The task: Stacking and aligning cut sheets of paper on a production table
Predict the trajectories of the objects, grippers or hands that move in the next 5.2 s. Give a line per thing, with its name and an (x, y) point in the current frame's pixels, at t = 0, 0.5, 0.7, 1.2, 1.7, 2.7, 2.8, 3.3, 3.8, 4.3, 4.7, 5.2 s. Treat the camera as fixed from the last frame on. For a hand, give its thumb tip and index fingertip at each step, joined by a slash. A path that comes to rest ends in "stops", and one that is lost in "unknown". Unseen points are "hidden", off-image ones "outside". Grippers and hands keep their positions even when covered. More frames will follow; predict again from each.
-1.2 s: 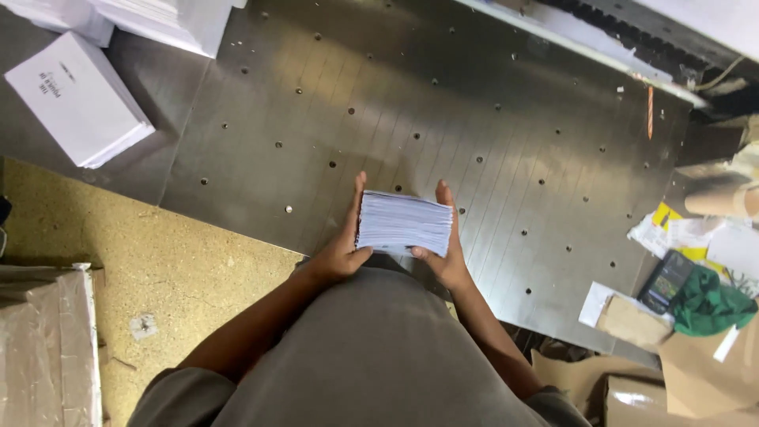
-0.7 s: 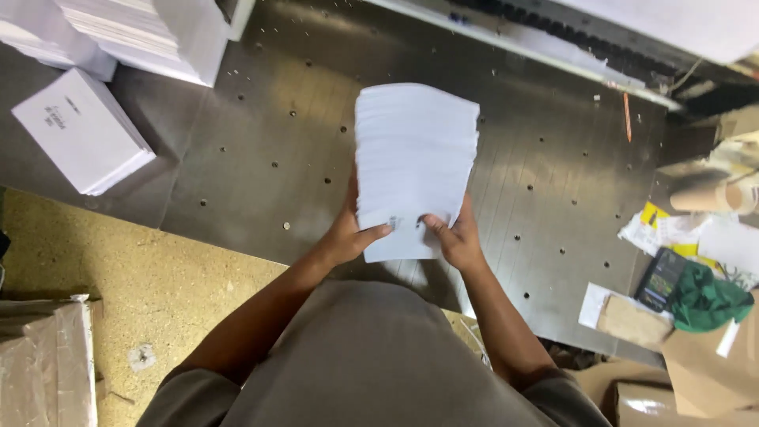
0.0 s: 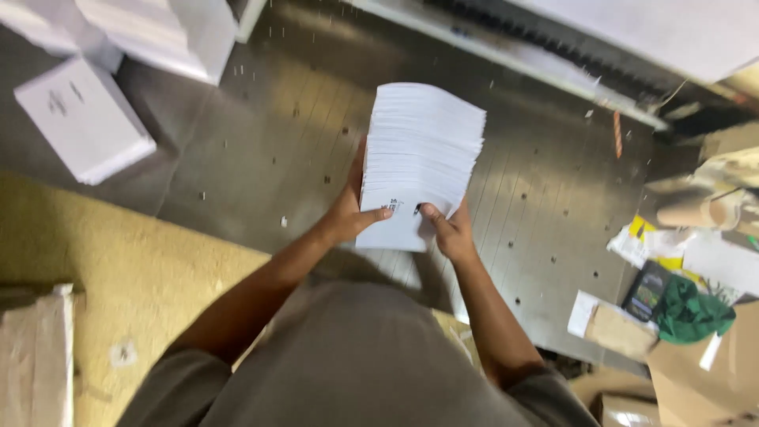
stack of white printed sheets: (419, 166) (399, 189) (424, 167) (403, 231) (405, 236) (365, 217) (358, 210) (359, 206) (353, 208) (359, 203) (346, 182) (348, 186)
left hand: (392, 209)/(363, 140) (386, 207)/(371, 154) (388, 213)/(369, 146) (369, 255)/(363, 188) (358, 238)/(378, 211) (338, 222)/(325, 201) (336, 218)/(323, 194) (335, 212)/(323, 191) (327, 212)/(318, 191) (327, 212)/(319, 188) (318, 194)/(315, 140) (322, 201)/(321, 136)
right hand: (415, 199)/(436, 169) (400, 191)/(424, 179) (414, 204)/(444, 174) (400, 256)/(429, 217) (398, 254)/(421, 219) (334, 219)/(333, 197) (326, 221)/(329, 190) (332, 209)/(331, 191) (319, 200)/(324, 186) (323, 205)/(324, 186) (350, 202)/(377, 169) (335, 208)/(339, 154)

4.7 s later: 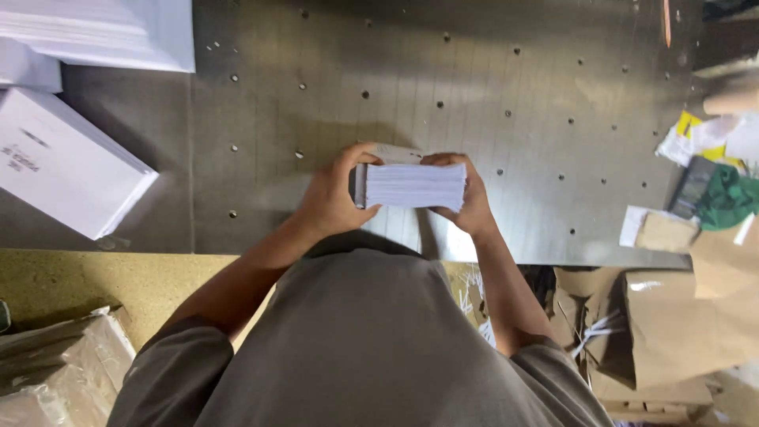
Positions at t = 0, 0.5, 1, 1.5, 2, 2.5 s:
stack of white printed sheets: (414, 185) (410, 183) (406, 181) (406, 197) (445, 216) (449, 221)
left hand: (383, 204)/(369, 147) (379, 201)/(366, 134) (377, 194)/(364, 153) (372, 207)/(363, 162) (368, 241)/(340, 168) (377, 246)/(348, 173)
right hand: (423, 206)/(443, 160) (397, 207)/(393, 151) (411, 203)/(399, 176) (413, 205)/(404, 174) (478, 214)/(494, 185) (509, 219)/(503, 194)

